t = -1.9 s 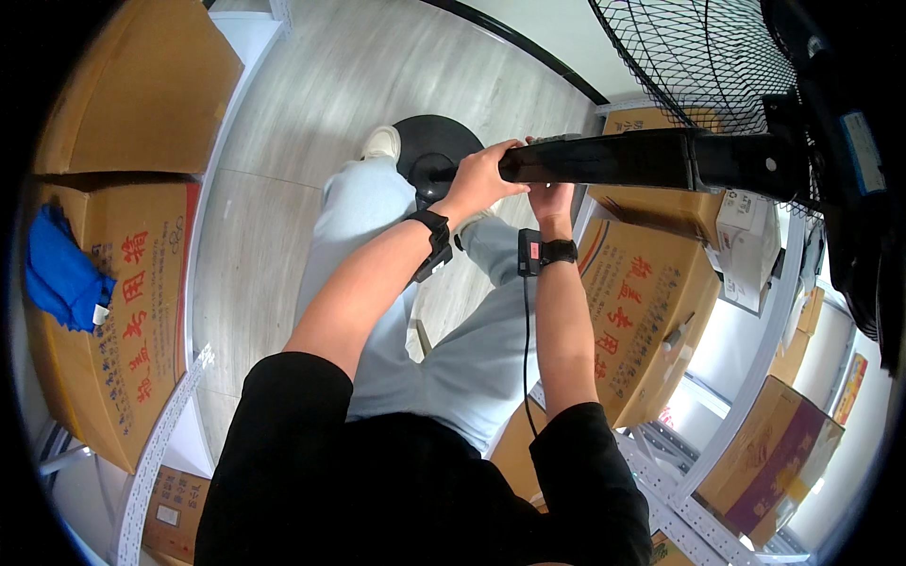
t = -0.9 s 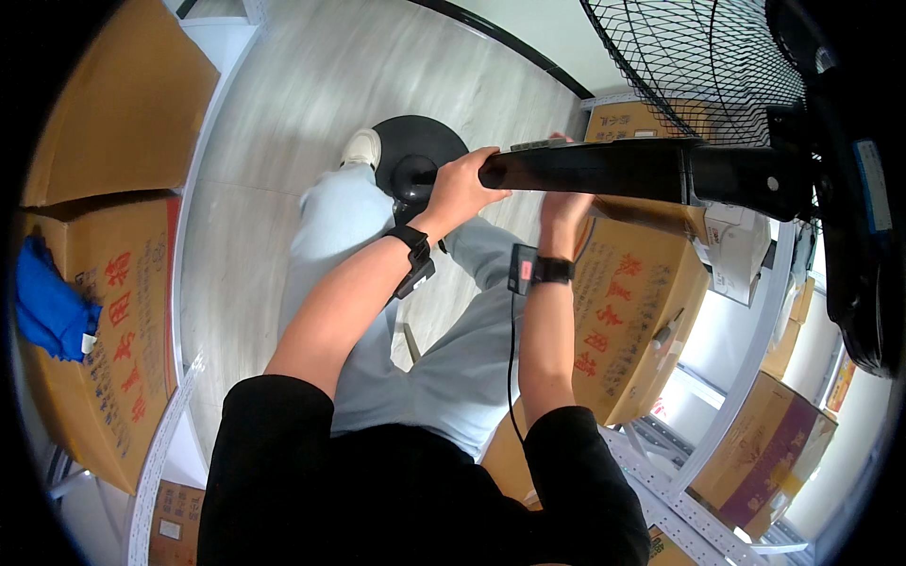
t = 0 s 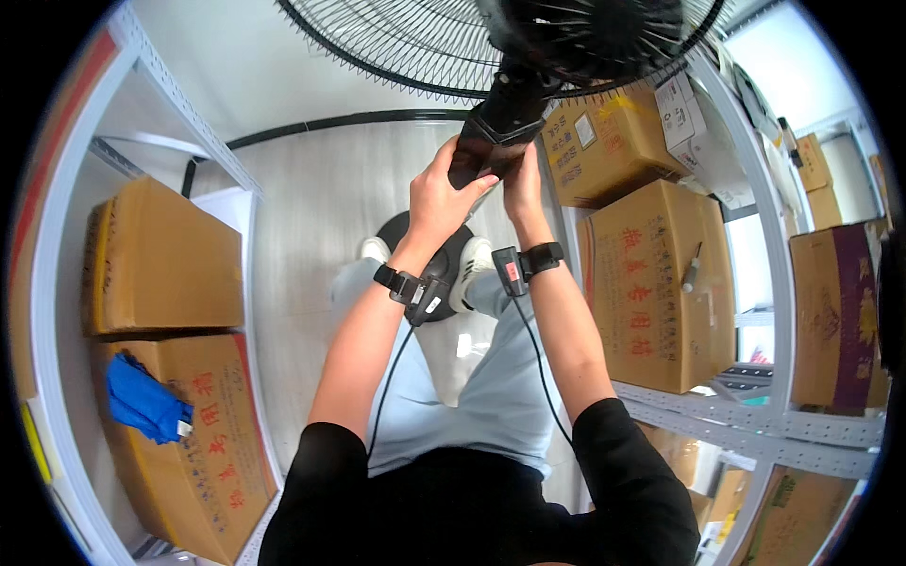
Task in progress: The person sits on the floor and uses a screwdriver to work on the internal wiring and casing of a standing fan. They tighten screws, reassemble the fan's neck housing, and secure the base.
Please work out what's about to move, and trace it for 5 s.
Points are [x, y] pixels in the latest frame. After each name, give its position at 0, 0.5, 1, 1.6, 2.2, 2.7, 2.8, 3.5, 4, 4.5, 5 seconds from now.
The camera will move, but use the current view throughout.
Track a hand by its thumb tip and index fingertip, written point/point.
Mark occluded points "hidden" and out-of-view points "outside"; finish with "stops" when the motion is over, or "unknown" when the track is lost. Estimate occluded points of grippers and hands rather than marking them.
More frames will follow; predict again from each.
black standing fan: [493, 137] [503, 142] [513, 149] [526, 148] [506, 153] [468, 150] stops
left hand: [489, 179]/[463, 141] [485, 179]/[464, 147] [463, 176]/[439, 138] [429, 216]/[384, 183] [416, 208]/[391, 190] [434, 201]/[408, 171] [445, 200]/[419, 170] [433, 197]/[412, 172] [428, 197]/[405, 166] [425, 209]/[394, 171] [424, 219]/[383, 181]
right hand: [535, 137]/[498, 135] [525, 121]/[490, 120] [494, 152]/[454, 164] [482, 165]/[441, 170] [474, 166]/[436, 184] [479, 155]/[439, 159] [503, 154]/[470, 152] [696, 341]/[706, 354] [687, 343]/[690, 345] stops

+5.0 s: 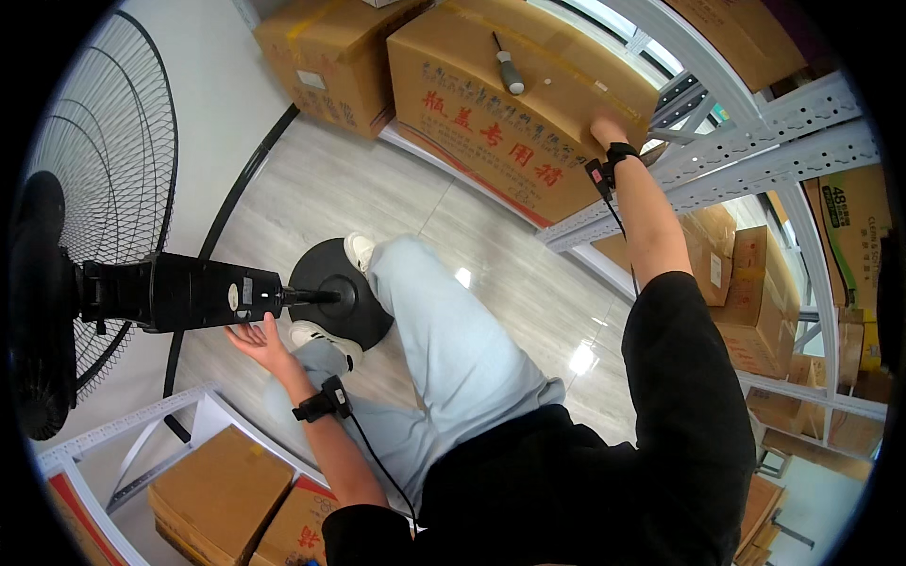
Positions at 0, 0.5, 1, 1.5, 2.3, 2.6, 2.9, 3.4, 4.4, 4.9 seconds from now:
gray-handled screwdriver: [507, 67] [507, 67] [507, 67] [507, 67] [507, 67] [507, 67] [507, 67] [507, 67] [385, 211] [346, 293]
small silver screws: hidden [584, 115] [331, 300] [352, 303] [340, 310] [341, 311] [346, 319] [337, 311] [291, 334] [294, 342]
left hand: [269, 314]/[227, 325] [308, 313]/[297, 301] [334, 284]/[357, 267] [344, 277]/[356, 274] [330, 291]/[339, 286] [337, 293]/[345, 285] [342, 301]/[347, 291] [334, 292]/[339, 287] [287, 304]/[293, 295] [287, 308]/[292, 298]
right hand: [595, 116]/[595, 114] [576, 95]/[574, 99] [353, 305]/[344, 295] [361, 277]/[352, 271] [601, 112]/[600, 109] [406, 239]/[396, 230] [353, 314]/[343, 309] [415, 143]/[408, 128] [444, 200]/[416, 187] [392, 278]/[365, 269]

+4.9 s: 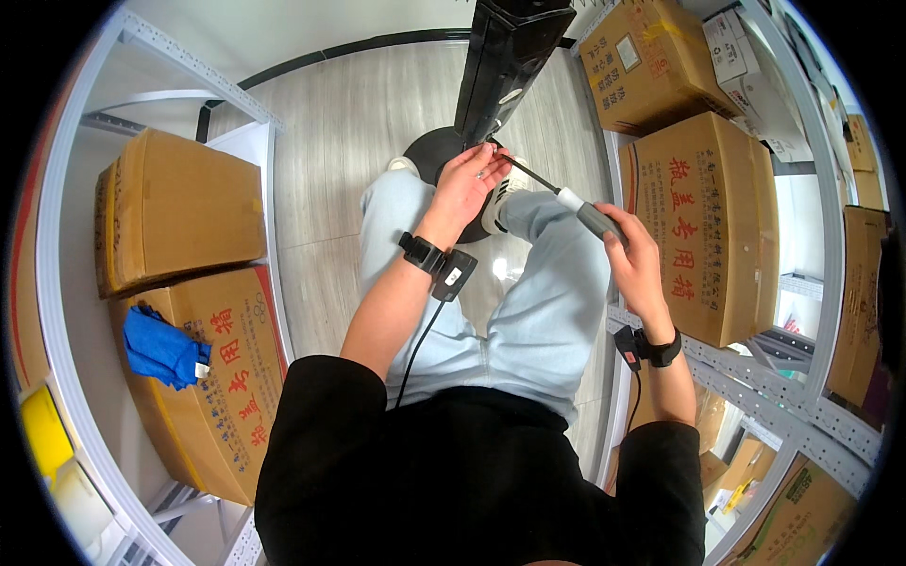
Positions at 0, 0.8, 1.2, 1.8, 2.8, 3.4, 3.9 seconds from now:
black standing fan: [505, 59] [505, 59] [505, 59] [503, 70] [516, 81] stops
gray-handled screwdriver: [575, 202] [557, 216] [540, 218] [532, 210] [518, 200] stops
left hand: [485, 147]/[495, 147] [486, 156]/[494, 159] [479, 151]/[488, 158] [442, 132]/[449, 110] [456, 142]/[471, 124] stops
right hand: [611, 235]/[602, 207] [579, 236]/[578, 217] [560, 233]/[546, 228] [548, 222]/[537, 219] [524, 216]/[521, 209] [531, 207]/[520, 210] [529, 210]/[521, 212]

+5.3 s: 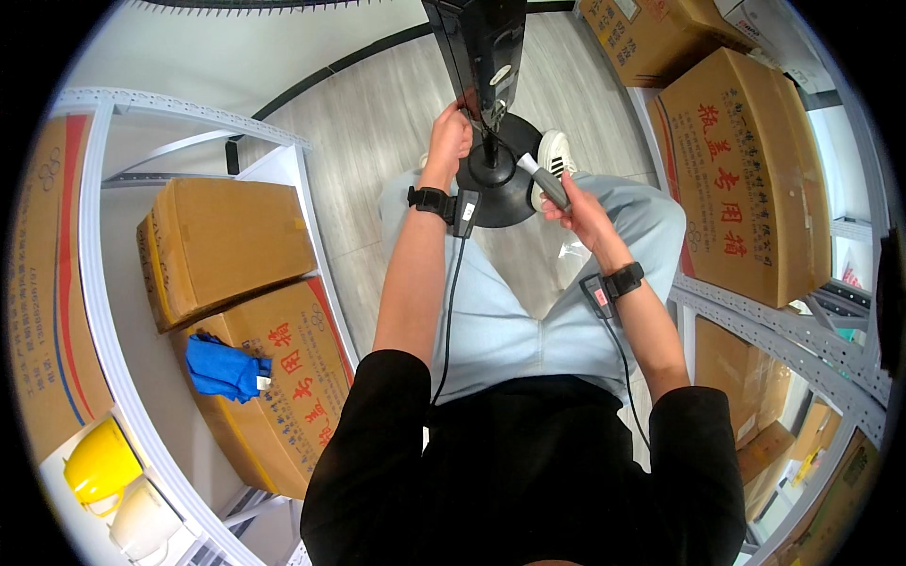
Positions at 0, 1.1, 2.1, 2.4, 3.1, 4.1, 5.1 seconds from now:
gray-handled screwdriver: [532, 168] [537, 171] [533, 175] [536, 173] [535, 175] [539, 172] [563, 181]
right hand: [554, 182]/[547, 189] [557, 180]/[551, 193] [560, 192]/[555, 200] [564, 184]/[554, 198] [558, 194]/[553, 202] [565, 185]/[556, 195] [567, 201]/[572, 191]

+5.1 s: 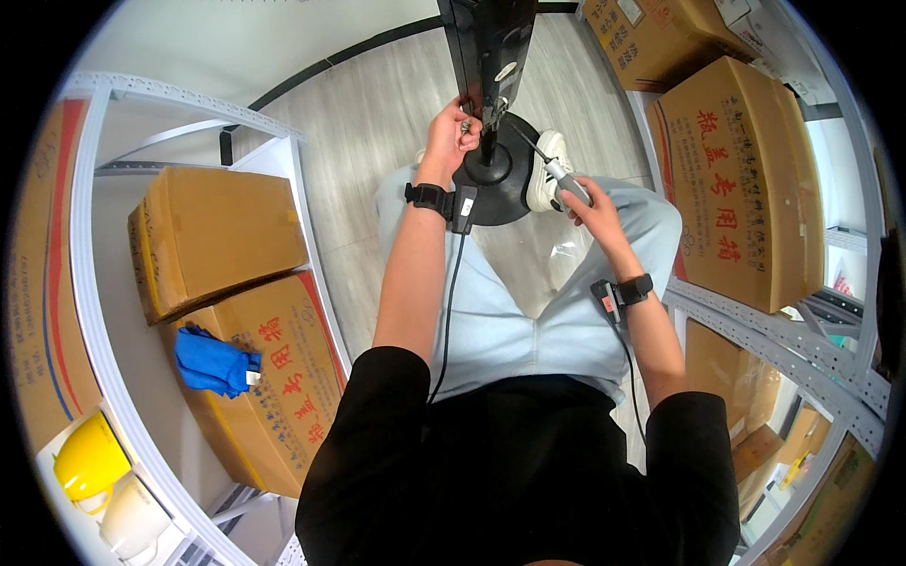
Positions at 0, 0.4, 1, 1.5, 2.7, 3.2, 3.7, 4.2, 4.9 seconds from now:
black standing fan: [490, 42] [492, 40] [495, 40] [493, 41] [492, 39] [488, 38] [482, 36] [483, 38] [464, 33]
gray-handled screwdriver: [558, 173] [548, 169] [539, 165] [536, 163] [540, 160] [550, 164] [548, 164] [589, 161] [572, 142]
left hand: [466, 114]/[477, 95] [470, 115]/[478, 93] [472, 115]/[481, 92] [474, 117]/[481, 92] [469, 121]/[480, 91] [470, 117]/[481, 94] [474, 121]/[475, 94] [471, 127]/[473, 96] [490, 125]/[470, 102]
right hand: [561, 192]/[566, 183] [557, 193]/[563, 180] [550, 189]/[561, 169] [551, 188]/[560, 164] [555, 187]/[564, 162] [563, 191]/[572, 167] [562, 191]/[570, 166] [595, 185]/[606, 169] [581, 164]/[590, 145]

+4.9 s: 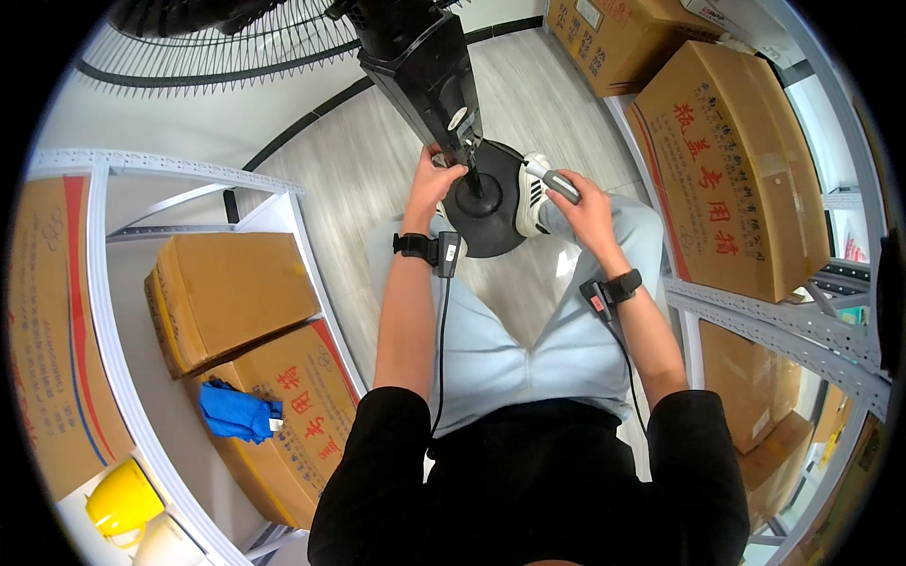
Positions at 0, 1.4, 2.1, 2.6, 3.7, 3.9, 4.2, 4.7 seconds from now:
right hand: [552, 192]/[558, 173] [543, 172]/[543, 175] [545, 176]/[553, 172] [551, 174]/[556, 173] stops

